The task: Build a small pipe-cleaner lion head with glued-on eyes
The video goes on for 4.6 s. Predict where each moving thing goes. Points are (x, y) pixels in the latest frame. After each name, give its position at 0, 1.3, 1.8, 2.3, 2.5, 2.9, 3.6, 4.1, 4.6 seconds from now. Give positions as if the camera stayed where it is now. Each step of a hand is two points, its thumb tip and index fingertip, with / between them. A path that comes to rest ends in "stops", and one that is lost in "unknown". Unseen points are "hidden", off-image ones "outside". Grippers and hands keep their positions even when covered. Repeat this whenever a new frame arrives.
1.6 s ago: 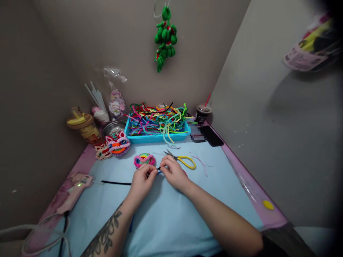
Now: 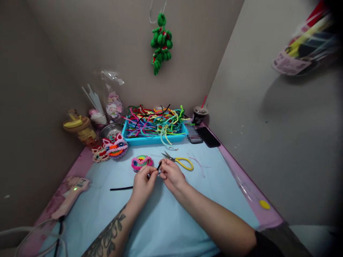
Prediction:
black pipe cleaner: (132, 187) (151, 163) (150, 162) (149, 162) (149, 162) (141, 160) (145, 162) (150, 165) (152, 161)
scissors with red and yellow handles: (176, 161) (176, 161) (176, 161) (176, 161) (175, 162) (175, 162) (162, 177) (163, 176) (168, 168)
left hand: (156, 171)/(156, 174) (152, 168)/(150, 171) (151, 168)/(149, 171) (149, 166)/(148, 170) (150, 168)/(149, 170) (143, 165)/(141, 169) (145, 167)/(144, 170) (150, 170)/(148, 173) (142, 165)/(141, 160)

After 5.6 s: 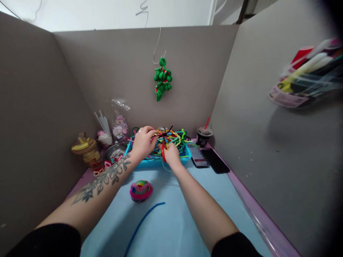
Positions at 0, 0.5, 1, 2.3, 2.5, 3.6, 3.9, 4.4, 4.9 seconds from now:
black pipe cleaner: hidden hidden hidden (142, 192) (148, 201) (151, 211) (151, 213) (151, 212) (150, 207)
scissors with red and yellow handles: (163, 150) (162, 154) (164, 155) (169, 190) (174, 190) stops
left hand: (157, 136)/(158, 133) (164, 136)/(165, 137) (166, 136)/(166, 137) (144, 194)/(145, 188) (148, 200)/(148, 197) (152, 211)/(147, 206) (153, 213)/(147, 207) (153, 214)/(148, 207) (151, 208)/(144, 202)
right hand: (159, 144)/(165, 148) (157, 149)/(166, 149) (160, 150)/(167, 152) (167, 196)/(164, 192) (150, 206)/(145, 199) (152, 209)/(151, 211) (153, 209)/(151, 213) (153, 209)/(151, 215) (154, 205)/(152, 202)

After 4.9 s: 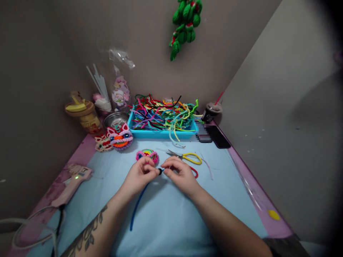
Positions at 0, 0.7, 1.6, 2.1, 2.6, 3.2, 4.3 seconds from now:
left hand: (161, 172)/(153, 167) (162, 170)/(160, 171) (160, 170)/(159, 175) stops

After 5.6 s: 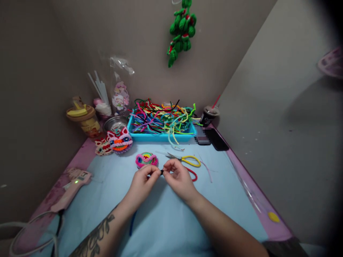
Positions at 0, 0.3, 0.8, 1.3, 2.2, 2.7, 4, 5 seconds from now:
left hand: (159, 172)/(159, 177) (160, 171)/(159, 177) (160, 171)/(159, 176) (160, 171)/(159, 174) (160, 173)/(161, 176) (158, 170)/(157, 174) (159, 169)/(158, 174) (163, 172)/(159, 168)
right hand: (164, 172)/(166, 168) (164, 172)/(166, 169) (164, 172)/(166, 170) (164, 172)/(166, 168) (163, 174)/(165, 170) (162, 169)/(166, 166) (163, 169)/(164, 166) (165, 173)/(160, 174)

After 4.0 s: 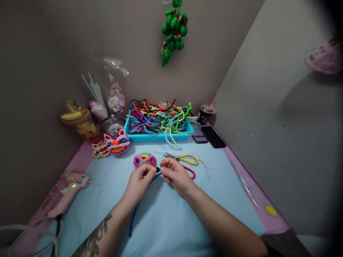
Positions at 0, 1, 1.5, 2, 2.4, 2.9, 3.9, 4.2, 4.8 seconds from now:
left hand: (156, 169)/(155, 174) (160, 173)/(156, 169) (157, 174)/(153, 165) (159, 173)/(158, 168) (158, 174)/(161, 167) (157, 172)/(161, 170) (158, 173)/(159, 165) (157, 174)/(160, 170) (155, 174)/(159, 171)
right hand: (160, 169)/(162, 166) (163, 173)/(157, 174) (164, 175)/(160, 174) (162, 171)/(162, 172) (159, 173)/(158, 173) (158, 173)/(160, 174) stops

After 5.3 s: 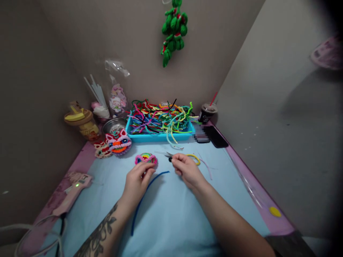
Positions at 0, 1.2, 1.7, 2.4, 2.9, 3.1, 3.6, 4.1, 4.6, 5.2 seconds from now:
black pipe cleaner: (170, 159) (170, 165) (169, 169) (166, 172) (163, 173) (161, 173) (161, 172) (160, 173) hidden hidden
blue pipe cleaner: (141, 198) (147, 191) (144, 199) (142, 204) (146, 209) (151, 212) (141, 211) (141, 212) (126, 235) (134, 226)
left hand: (153, 170)/(156, 167) (142, 163)/(141, 162) (132, 155)/(126, 148) (128, 126)/(126, 123) (164, 173)/(168, 171) (163, 177)/(164, 167) (158, 171)/(159, 172) (158, 174)/(159, 178) (159, 178)/(161, 179) (159, 175)/(160, 179)
right hand: (170, 161)/(173, 163) (171, 165)/(172, 166) (169, 168)/(170, 169) (167, 172)/(168, 173) (163, 174)/(164, 174) (163, 172)/(164, 173) (162, 173)/(164, 174) (161, 173)/(163, 174) (163, 176)/(161, 180) (163, 167)/(165, 170)

